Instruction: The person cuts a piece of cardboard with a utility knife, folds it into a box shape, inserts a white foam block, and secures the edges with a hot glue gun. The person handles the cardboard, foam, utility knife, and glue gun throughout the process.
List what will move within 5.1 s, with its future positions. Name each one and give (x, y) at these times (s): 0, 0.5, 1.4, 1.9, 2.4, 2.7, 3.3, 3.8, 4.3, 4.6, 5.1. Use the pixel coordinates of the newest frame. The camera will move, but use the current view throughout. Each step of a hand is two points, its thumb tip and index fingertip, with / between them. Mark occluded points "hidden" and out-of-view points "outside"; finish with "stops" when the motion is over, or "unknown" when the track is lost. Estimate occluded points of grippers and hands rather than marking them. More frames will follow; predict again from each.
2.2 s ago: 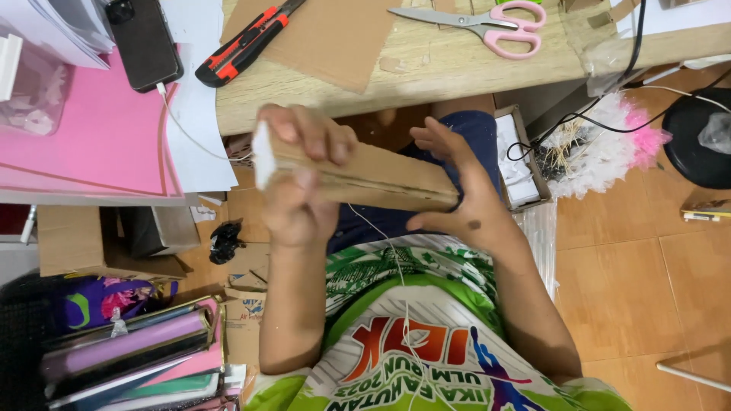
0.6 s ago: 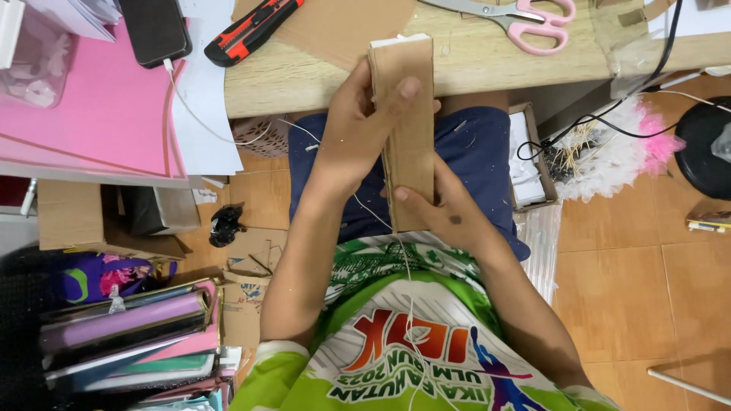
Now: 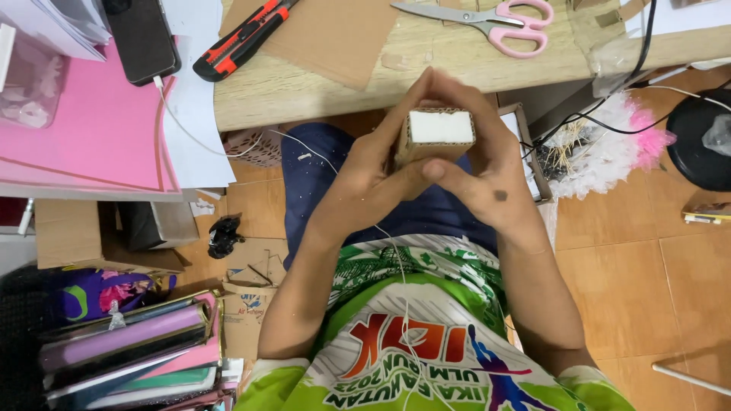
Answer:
folded brown cardboard box piece: (435, 148) (494, 123) (465, 136) (442, 123) (409, 7) outside outside outside outside outside outside
white foam block: (441, 127) hidden hidden hidden hidden hidden hidden outside outside outside outside
left hand: (437, 157)/(427, 73) (445, 243)/(432, 123) (419, 187)/(422, 159) (396, 179)/(401, 153) (378, 69)/(388, 51) (371, 42)/(398, 35) outside outside outside outside outside
right hand: (428, 159)/(439, 83) (588, 53)/(546, 24) (572, 95)/(547, 61) (551, 83)/(530, 51) outside outside outside outside outside outside outside

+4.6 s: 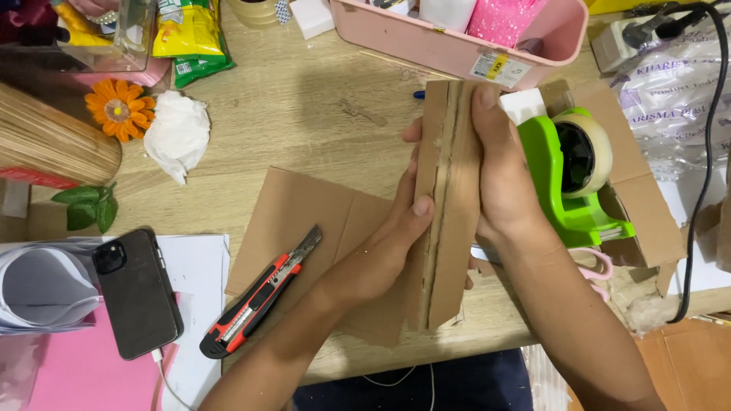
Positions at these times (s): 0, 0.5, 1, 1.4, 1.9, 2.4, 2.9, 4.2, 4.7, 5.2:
folded brown cardboard box piece: (445, 203) (441, 202) (430, 223) (429, 227) (423, 223) (438, 221) (390, 221) (396, 231) (406, 234) (403, 258)
white foam block: (445, 91) (427, 104) (411, 116) (408, 123) (405, 131) (412, 136) (418, 140) (419, 153) (398, 142) (435, 182)
left hand: (429, 195)/(426, 145) (437, 197)/(434, 148) (380, 157)/(379, 117) (389, 161)/(394, 123) (384, 161)/(394, 125) (396, 175)/(398, 115) (364, 142)/(395, 119) (369, 161)/(399, 162) (364, 145)/(377, 126) (411, 193)/(382, 138)
right hand: (490, 89)/(428, 113) (490, 92)/(425, 119) (426, 121)/(410, 139) (422, 123)/(400, 146) (406, 140)/(394, 139) (456, 112)/(415, 125) (424, 134)/(426, 102) (409, 177)/(401, 117) (412, 172)/(415, 99) (440, 219)/(445, 170)

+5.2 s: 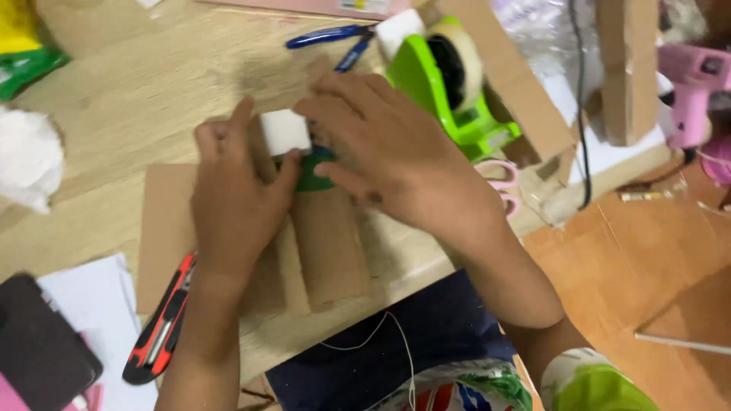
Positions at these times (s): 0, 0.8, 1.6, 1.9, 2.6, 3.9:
folded brown cardboard box piece: (314, 223) (317, 214) (321, 274) (319, 351) (306, 296) (311, 286)
white foam block: (286, 131) (367, 139) (314, 230) stops
pink hot glue gun: (692, 86) (714, 78) (565, 232) (402, 246) (308, 262) (243, 217)
left hand: (296, 153)/(249, 100) (307, 152)/(272, 109) (275, 222)/(228, 156) outside (314, 315)/(279, 269) (265, 206)/(253, 248)
right hand: (322, 171)/(305, 116) (691, 135)/(708, 108) (564, 305)/(565, 270) (419, 317)/(429, 281) (332, 300)/(351, 276) (290, 297)/(288, 238)

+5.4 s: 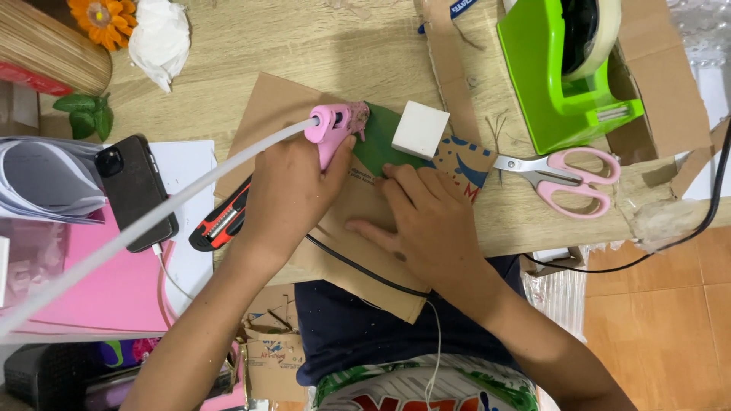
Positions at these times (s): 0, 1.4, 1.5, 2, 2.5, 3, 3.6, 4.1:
folded brown cardboard box piece: (371, 215) (348, 251) (348, 251) (361, 225) (360, 221) (367, 201) (382, 243) (382, 243)
white foam block: (420, 129) (420, 129) (420, 129) (420, 129) (420, 129) (399, 110) (404, 108) hidden
pink hot glue gun: (335, 123) (311, 136) (320, 129) (326, 128) (329, 123) (303, 119) (361, 133) (426, 125)
left hand: (345, 142)/(321, 167) (327, 168)/(325, 156) (334, 155)/(321, 167) (342, 139)/(321, 171) (345, 133)/(317, 165) (311, 141)/(312, 164) (367, 178)/(374, 147) (428, 174)/(429, 145)
right hand: (343, 219)/(385, 191) (296, 142)/(291, 132) (325, 156)/(315, 129) (353, 205)/(359, 180) (353, 205)/(358, 178) (360, 174)/(355, 165) (351, 229)/(364, 186) (441, 205)/(445, 172)

